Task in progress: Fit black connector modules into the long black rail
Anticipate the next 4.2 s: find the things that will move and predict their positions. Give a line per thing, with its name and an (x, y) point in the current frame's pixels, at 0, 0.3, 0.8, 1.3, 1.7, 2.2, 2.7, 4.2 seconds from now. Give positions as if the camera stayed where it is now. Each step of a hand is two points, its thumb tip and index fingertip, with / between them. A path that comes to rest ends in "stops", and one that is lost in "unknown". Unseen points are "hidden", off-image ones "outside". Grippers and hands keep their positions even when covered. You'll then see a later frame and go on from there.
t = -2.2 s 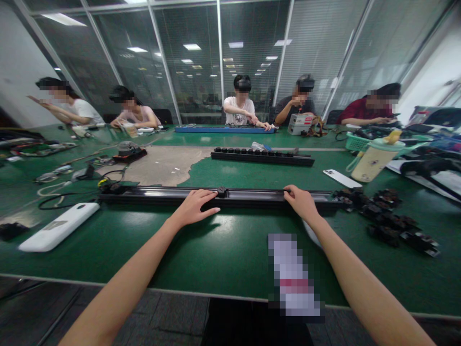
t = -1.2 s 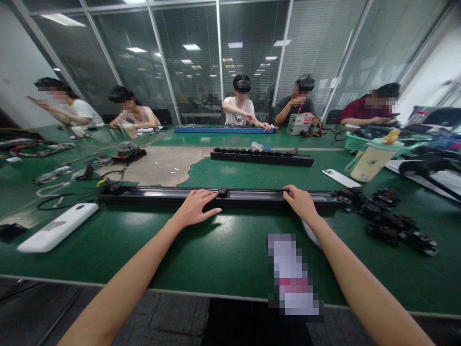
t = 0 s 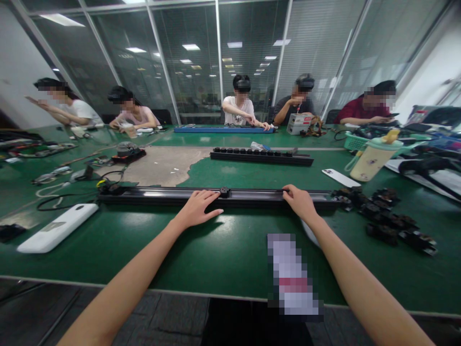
black connector module: (224, 192) (225, 192) (226, 192) (227, 192) (228, 192) (231, 193) (232, 193) (237, 192)
left hand: (221, 212)/(222, 195) (221, 210)/(223, 195) (222, 212)/(224, 195) (223, 213)/(225, 195) (224, 213)/(226, 195) (227, 214)/(228, 195) (229, 214)/(228, 195) (233, 215)/(232, 194)
right hand: (285, 192)/(283, 190) (285, 192)/(283, 190) (285, 192)/(282, 190) (285, 192)/(282, 190) (285, 192)/(282, 190) (285, 192)/(283, 190) (280, 191)/(278, 191) (247, 207)/(241, 197)

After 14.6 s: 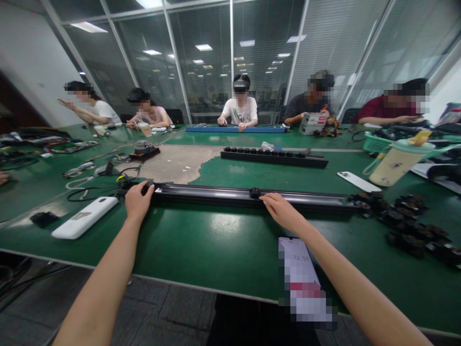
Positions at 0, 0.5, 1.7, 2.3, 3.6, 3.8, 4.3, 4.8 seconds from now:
right hand: (266, 203)/(257, 200) (267, 203)/(258, 200) (258, 195)/(257, 191) stops

